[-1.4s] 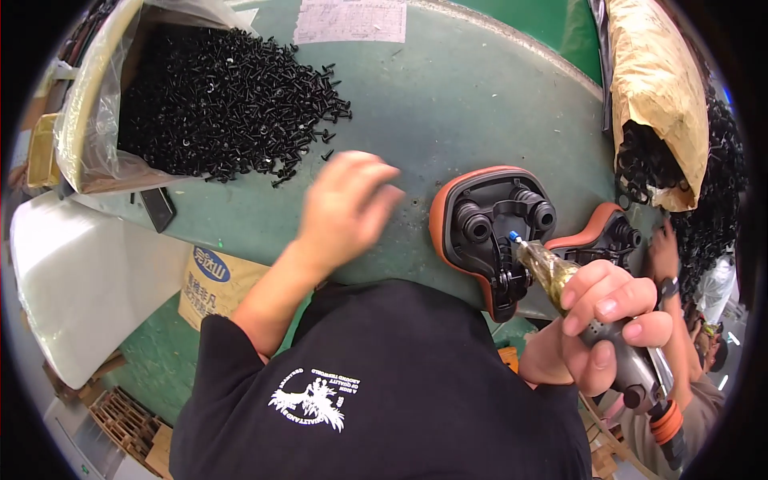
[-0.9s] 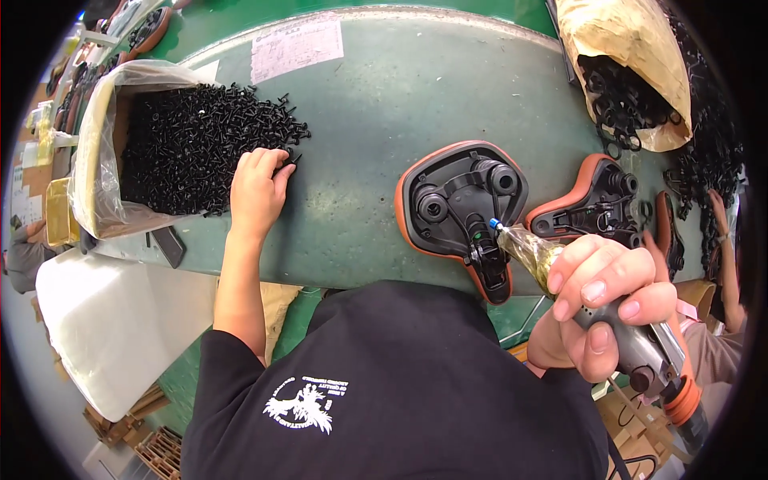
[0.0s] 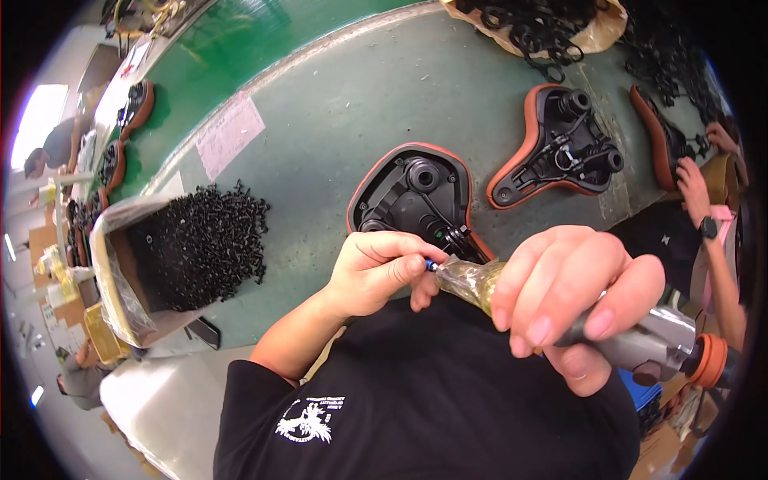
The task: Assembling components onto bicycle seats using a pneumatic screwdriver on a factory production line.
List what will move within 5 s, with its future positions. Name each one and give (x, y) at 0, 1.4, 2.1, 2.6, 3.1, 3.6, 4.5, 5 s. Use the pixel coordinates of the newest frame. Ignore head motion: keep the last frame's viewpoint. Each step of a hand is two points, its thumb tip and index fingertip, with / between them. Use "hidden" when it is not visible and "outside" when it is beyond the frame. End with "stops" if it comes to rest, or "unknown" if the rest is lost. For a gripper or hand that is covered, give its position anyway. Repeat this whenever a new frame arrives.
pneumatic screwdriver: (588, 324) (498, 196) (620, 222) (486, 191) (560, 238) (497, 351) (407, 291) (364, 289)
black and brown bicycle seat: (414, 206) (410, 223) (248, 104) (147, 96) stops
black and brown bicycle seat: (562, 149) (562, 149) (562, 149) (464, 143) (373, 223) (373, 223) (396, 220) (404, 218)
left hand: (413, 274)/(433, 259) (425, 197)/(419, 166) (214, 106)/(201, 102) (267, 231)/(258, 224) (279, 230)/(272, 222) (377, 284)/(383, 264) (373, 218)/(344, 195) (378, 213)/(353, 194)
right hand: (559, 359)/(607, 320) (426, 185)/(431, 166) (597, 203)/(604, 194) (464, 219)/(458, 204) (517, 273)/(523, 231) (465, 375)/(500, 338) (374, 283)/(361, 259) (349, 275)/(335, 259)

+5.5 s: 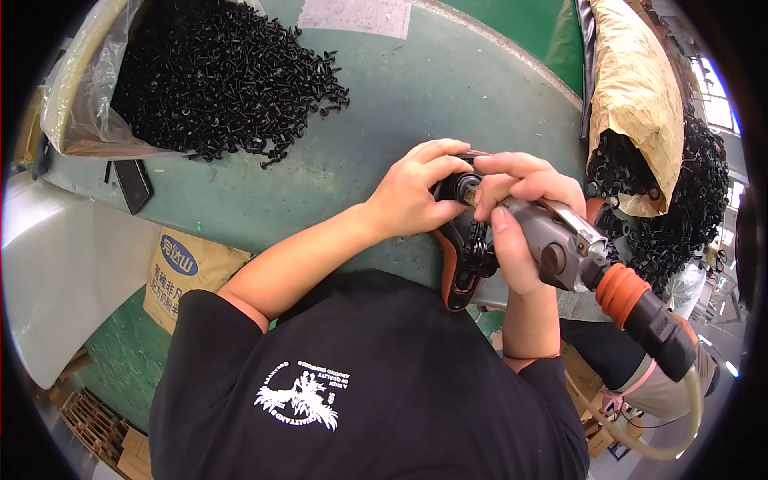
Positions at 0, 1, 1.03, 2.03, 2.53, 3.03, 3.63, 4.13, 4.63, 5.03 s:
pneumatic screwdriver: (552, 242) (621, 356) (622, 359) (615, 301) (606, 279) (605, 274) (590, 291) (529, 263) (603, 323) (622, 347)
black and brown bicycle seat: (470, 222) (509, 226) (509, 226) (491, 247) (480, 236) (484, 238) outside stops
black and brown bicycle seat: (606, 242) (606, 242) (606, 242) (606, 242) (606, 242) (606, 242) (606, 242) (537, 208) (513, 223) (513, 223)
left hand: (459, 206)/(461, 174) (495, 281)/(514, 268) (495, 281)/(513, 269) (476, 217)/(495, 196) (485, 224)/(497, 202) (484, 220)/(505, 197) outside (334, 103)/(335, 95) (414, 148)/(415, 142) (482, 263)/(496, 256)
right hand: (493, 213)/(521, 193) (609, 384)/(636, 369) (607, 384)/(635, 369) (588, 267)/(617, 259) (573, 253)/(601, 246) (570, 244)/(595, 226) (583, 274)/(589, 271) (500, 286)/(500, 265) (601, 322)/(616, 303) (604, 351)/(635, 336)

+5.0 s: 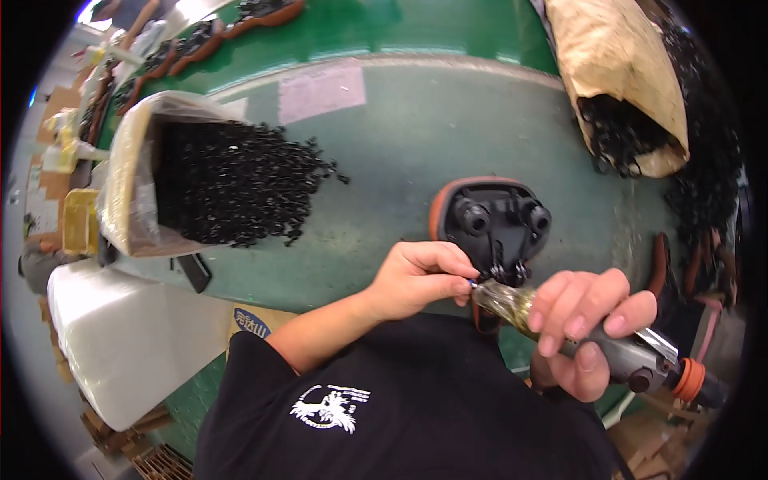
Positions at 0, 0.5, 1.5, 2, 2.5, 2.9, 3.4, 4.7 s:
pneumatic screwdriver: (600, 344) (616, 333) (514, 265) (502, 232) (583, 300) (621, 351) (636, 350) (571, 250)
black and brown bicycle seat: (492, 234) (489, 238) (493, 243) (488, 245) (476, 242) (476, 242) (476, 242) (478, 267)
left hand: (461, 285)/(470, 276) (454, 230)/(454, 187) (470, 227)/(466, 201) (471, 236)/(460, 203) (341, 185)/(339, 182) (477, 284)/(491, 275) (494, 260)/(518, 211) (492, 242)/(502, 217)
right hand: (576, 354)/(617, 327) (585, 329)/(622, 315) (508, 258)/(514, 221) (464, 220)/(473, 186) (570, 303)/(599, 267) (613, 390)/(650, 354) (605, 363)/(643, 343) (525, 229)/(541, 203)

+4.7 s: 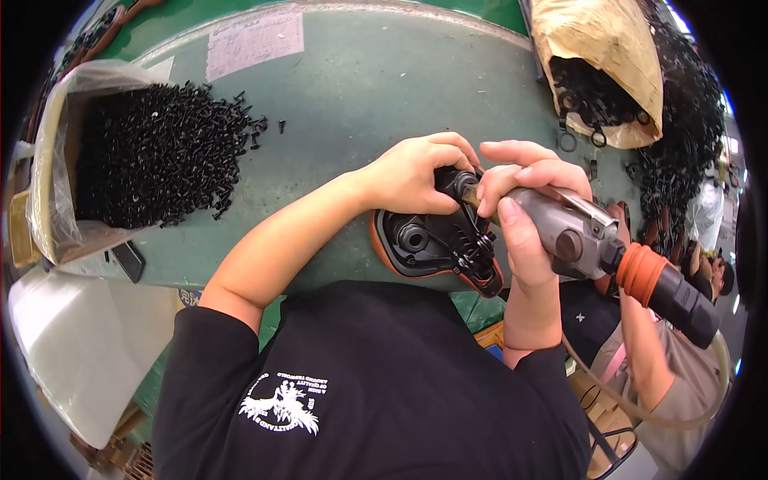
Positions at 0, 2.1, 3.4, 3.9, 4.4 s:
pneumatic screwdriver: (560, 233) (497, 227) (585, 340) (536, 228) (506, 268)
black and brown bicycle seat: (434, 234) outside stops
black and brown bicycle seat: (638, 253) (638, 253) (638, 253) (545, 195) (433, 207)
left hand: (451, 207)/(463, 180) (232, 131)/(206, 111) (433, 271)/(450, 259) (359, 197)/(367, 190) (398, 201)/(406, 143)
right hand: (505, 202)/(529, 174) (447, 209)/(474, 189) (571, 341)/(589, 313) (504, 225)/(513, 211) (483, 293)/(473, 261)

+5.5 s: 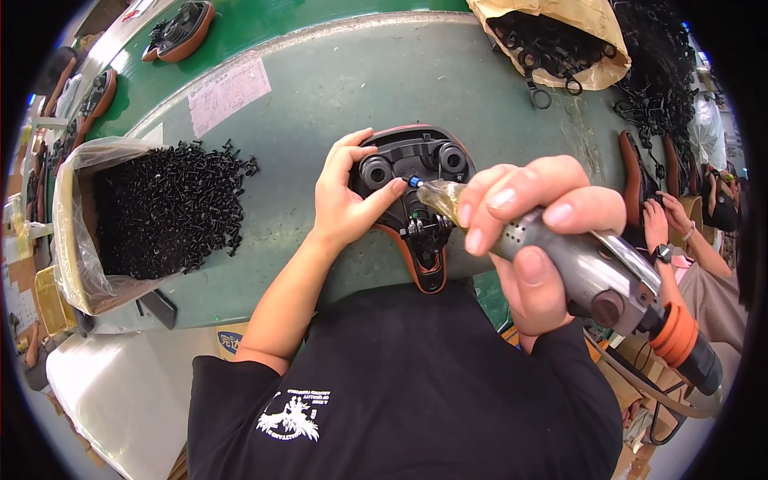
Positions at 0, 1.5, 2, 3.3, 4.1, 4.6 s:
pneumatic screwdriver: (564, 258) (531, 239) (609, 228) (514, 164) (490, 153) (587, 254)
black and brown bicycle seat: (414, 198) (408, 208) (408, 208) (413, 212) (427, 219) (419, 218)
left hand: (397, 189)/(372, 149) (268, 170)/(258, 164) (273, 173)/(268, 172) (408, 189)/(426, 160) (413, 199)/(438, 168) (415, 198)/(429, 166)
right hand: (525, 267)/(562, 217) (517, 254)/(546, 200) (649, 263)/(665, 215) (482, 177)/(485, 167) (462, 175)/(472, 164) (540, 245)/(581, 216)

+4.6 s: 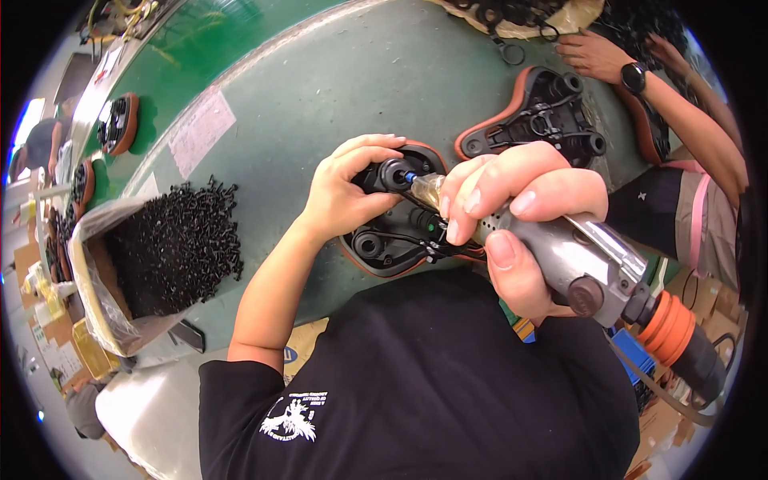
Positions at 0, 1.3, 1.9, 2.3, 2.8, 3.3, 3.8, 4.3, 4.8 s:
pneumatic screwdriver: (552, 248) (580, 184) (487, 212) (573, 244) (522, 294) (513, 255) (368, 237) (341, 198) (499, 240)
black and brown bicycle seat: (398, 214) (116, 105) stops
black and brown bicycle seat: (540, 122) (529, 118) (390, 185) (391, 187) (391, 187) (403, 188) (409, 188) (405, 195) (399, 194)
left hand: (390, 194)/(396, 159) (172, 144)/(161, 146) (239, 206)/(234, 208) (342, 238)/(344, 217) (382, 256)/(397, 246) (361, 185)/(343, 148) (373, 183)/(351, 160) (371, 183)/(350, 162) (238, 186)/(232, 184)
right hand: (494, 241)/(528, 203) (542, 182)/(550, 171) (481, 247)/(475, 229) (564, 260)/(584, 203) (482, 331)/(527, 280) (447, 254)/(471, 217) (346, 226)/(339, 192) (317, 196)/(300, 161) (486, 254)/(510, 192)

